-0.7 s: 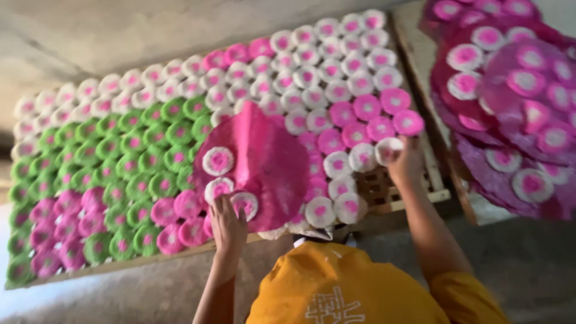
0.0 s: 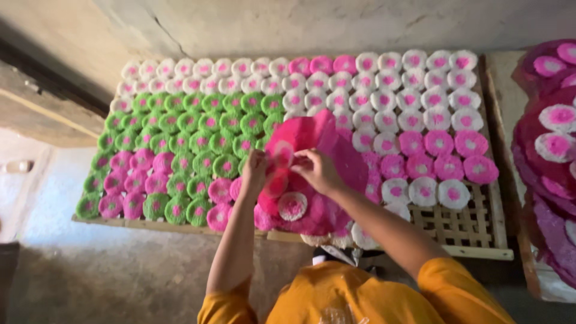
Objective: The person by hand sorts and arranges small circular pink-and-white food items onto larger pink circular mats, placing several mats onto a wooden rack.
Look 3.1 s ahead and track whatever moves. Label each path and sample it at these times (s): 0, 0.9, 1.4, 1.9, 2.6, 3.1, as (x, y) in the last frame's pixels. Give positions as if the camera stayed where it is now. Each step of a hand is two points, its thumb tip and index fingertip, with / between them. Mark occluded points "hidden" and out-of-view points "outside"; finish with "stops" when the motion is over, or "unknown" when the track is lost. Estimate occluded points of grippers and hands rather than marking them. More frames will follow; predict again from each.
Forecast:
pink circular mat: (315, 176) (322, 137) (316, 143) (301, 151) (303, 159) (320, 154)
white round cracker with pink center: (283, 154) (491, 169) (489, 181) (477, 182) stops
white round cracker with pink center: (292, 206) (317, 179) (305, 173) (349, 185) (413, 203) (423, 204)
white round cracker with pink center: (276, 183) (291, 155) (275, 152) (274, 179) (285, 187) (306, 184)
left hand: (270, 157)/(269, 153) (269, 124)/(271, 123) (296, 173)/(303, 157) (300, 196)/(296, 185) (262, 181)/(249, 168) (296, 176)/(300, 169)
right hand: (294, 167)/(295, 156) (492, 162)/(489, 163) (488, 183)/(510, 171) (303, 185)/(298, 194) (420, 203)/(419, 200) (352, 193)/(351, 179)

